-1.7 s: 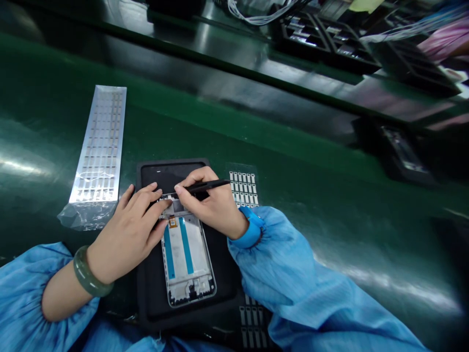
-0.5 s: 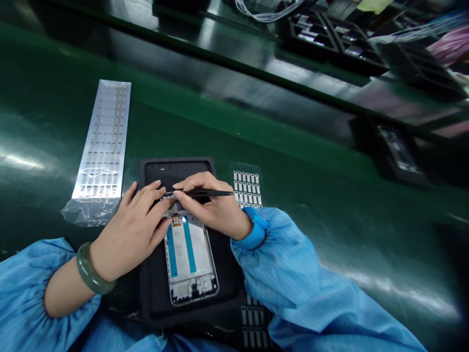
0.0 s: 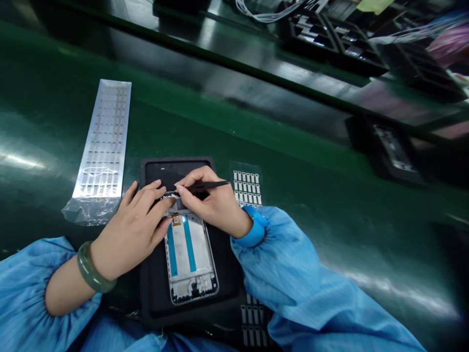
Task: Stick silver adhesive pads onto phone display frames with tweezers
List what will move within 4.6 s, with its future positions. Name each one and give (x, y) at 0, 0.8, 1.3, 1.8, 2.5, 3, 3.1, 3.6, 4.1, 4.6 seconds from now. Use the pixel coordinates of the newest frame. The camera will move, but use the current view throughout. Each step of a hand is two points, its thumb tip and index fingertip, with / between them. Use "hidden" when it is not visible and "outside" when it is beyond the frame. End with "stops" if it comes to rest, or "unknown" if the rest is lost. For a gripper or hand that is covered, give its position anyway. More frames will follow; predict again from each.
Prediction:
black tweezers: (201, 186) (177, 175) (197, 174) (190, 185) (203, 172) (233, 157) (226, 163) (207, 190) (212, 197) (203, 197)
right hand: (181, 188)/(185, 187) (167, 184)/(169, 180) (180, 181)/(185, 178) (176, 186)/(177, 186) (182, 178)/(189, 176) (204, 162)/(213, 161) (198, 169)/(207, 164) (186, 193)/(190, 191) (187, 197)/(189, 195) (184, 194)/(184, 193)

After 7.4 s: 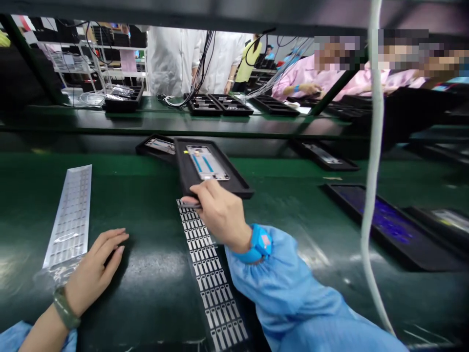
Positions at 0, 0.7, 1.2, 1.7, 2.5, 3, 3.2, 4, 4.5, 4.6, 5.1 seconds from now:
black tweezers: (192, 204) (158, 339) (203, 204) (224, 195) (197, 218) (198, 215) (200, 219) (209, 209) (210, 213) (210, 213) (213, 210)
black tray with phone frame: (210, 167) (148, 253) (138, 274) (140, 275) (144, 276) stops
clear sheet of silver adhesive pads: (209, 272) (209, 272) (209, 272) (209, 272) (214, 287) (212, 291) (207, 288) (207, 270) (210, 274) stops
left hand: (122, 251)/(128, 237) (120, 249)/(112, 229) (103, 267)/(96, 242) unknown
right hand: (185, 198)/(191, 194) (145, 314)/(145, 291) (195, 202)/(190, 209) (213, 193)/(205, 193) (192, 226)/(186, 212) (192, 222)/(189, 207) (191, 222)/(189, 208) (195, 214)/(191, 203) (196, 214)/(193, 213) (196, 216)/(194, 214) (195, 216)/(195, 218)

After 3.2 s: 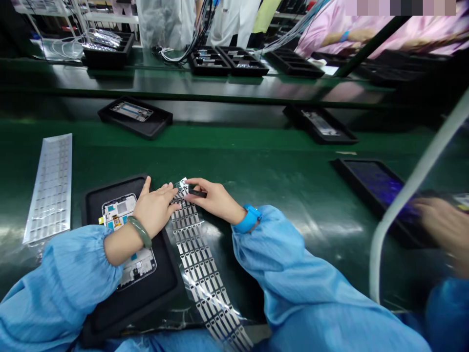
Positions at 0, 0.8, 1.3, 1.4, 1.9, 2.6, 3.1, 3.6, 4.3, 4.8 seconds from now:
black tweezers: (196, 194) (207, 183) (207, 188) (207, 188) (211, 185) (211, 186) (208, 188) (206, 192) (202, 201) (195, 208)
clear sheet of silver adhesive pads: (199, 262) (199, 249) (202, 253) (201, 253) (200, 256) (202, 263) (200, 263) (204, 265) (208, 270) (212, 271)
left hand: (180, 202)/(180, 191) (177, 190)/(174, 175) (177, 192)/(178, 188) (178, 192)/(179, 189) (180, 193)/(179, 189) (184, 197)/(185, 191) (182, 194)/(181, 193) (183, 199)/(184, 194) (185, 211)/(185, 195) (186, 207)/(185, 201)
right hand: (187, 196)/(185, 182) (190, 189)/(187, 177) (191, 189)/(188, 188) (191, 191)/(189, 189) (190, 192)/(190, 193) (191, 194)/(190, 193) (188, 193)/(192, 197) (189, 197)/(190, 196) (189, 206)/(186, 204) (189, 209)/(182, 208)

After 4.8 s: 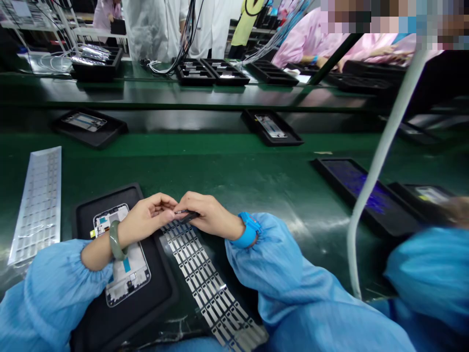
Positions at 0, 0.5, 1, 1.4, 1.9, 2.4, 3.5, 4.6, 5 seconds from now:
black tweezers: (187, 214) (187, 211) (197, 204) (210, 190) (230, 167) (213, 172) (198, 179) (139, 187) (145, 191)
clear sheet of silver adhesive pads: (204, 276) (205, 276) (207, 270) (212, 253) (211, 251) (211, 253) (190, 197) stops
small silver adhesive pad: hidden hidden hidden hidden hidden hidden (162, 193) (121, 210) (121, 209)
left hand: (178, 213)/(177, 207) (177, 209)/(172, 199) (177, 205)/(168, 183) (176, 201)/(167, 175) (179, 203)/(182, 185) (194, 205)/(199, 192) (167, 199)/(166, 202) (129, 240)/(126, 222) (128, 234)/(125, 220)
right hand: (181, 215)/(174, 214) (178, 216)/(173, 204) (181, 213)/(186, 215) (199, 196)/(207, 202) (223, 161)/(219, 169) (202, 169)/(210, 171) (182, 174)/(189, 180) (120, 191)/(134, 192) (129, 193)/(140, 196)

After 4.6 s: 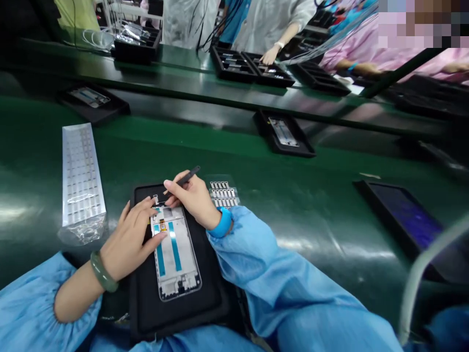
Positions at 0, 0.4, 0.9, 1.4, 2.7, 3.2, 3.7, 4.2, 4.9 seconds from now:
black tweezers: (182, 181) (184, 186) (184, 186) (183, 186) (182, 185) (185, 178) (181, 183) (176, 188) (175, 190)
left hand: (162, 232)/(159, 213) (160, 225)/(158, 211) (161, 225)/(160, 210) (161, 224)/(160, 209) (162, 222)/(164, 207) stops
right hand: (165, 182)/(174, 185) (168, 184)/(176, 189) (168, 185)/(176, 190) (168, 185)/(176, 190) (166, 186)/(175, 190) (168, 179)/(177, 178) (166, 184)/(172, 184) (162, 188)/(166, 189) (163, 190)/(166, 190)

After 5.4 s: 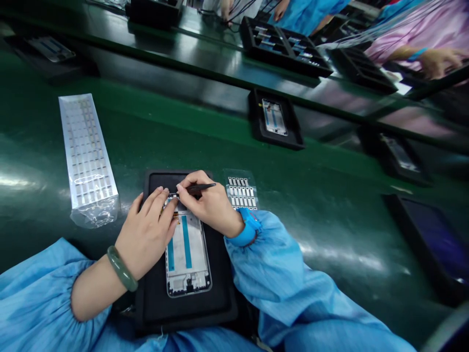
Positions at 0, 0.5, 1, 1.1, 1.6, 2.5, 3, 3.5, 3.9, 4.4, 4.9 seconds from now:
black tweezers: (194, 189) (191, 189) (198, 188) (198, 187) (191, 190) (199, 181) (207, 168) (236, 115) hidden hidden hidden
black tray with phone frame: (187, 248) (187, 248) (187, 248) (187, 248) (187, 248) (187, 248) (189, 260) (188, 128) (182, 73) stops
black tray with phone frame: (276, 118) (276, 118) (276, 118) (276, 118) (276, 118) (276, 118) (276, 118) (276, 118) (297, 98) (346, 108) hidden
white sticker sheet in plastic sleeve: (87, 155) (87, 155) (87, 155) (87, 155) (87, 155) (87, 155) (87, 155) (87, 155) (78, 157) (1, 180) (1, 180)
left hand: (175, 218)/(178, 199) (175, 219)/(177, 199) (175, 218)/(178, 199) (175, 218)/(177, 199) (175, 218)/(177, 199) (175, 220)/(178, 200) (175, 220)/(179, 205) (148, 207)/(143, 185) (126, 196)/(117, 177) (109, 186)/(94, 167) (119, 186)/(113, 174)
right hand: (180, 187)/(182, 188) (179, 187)/(182, 189) (180, 188)/(184, 188) (179, 188)/(184, 188) (174, 191)/(177, 190) (182, 183)/(187, 183) (203, 173)/(199, 165) (227, 125)/(232, 125) (243, 135)/(247, 127) (246, 136)/(242, 132) (235, 153)/(230, 146)

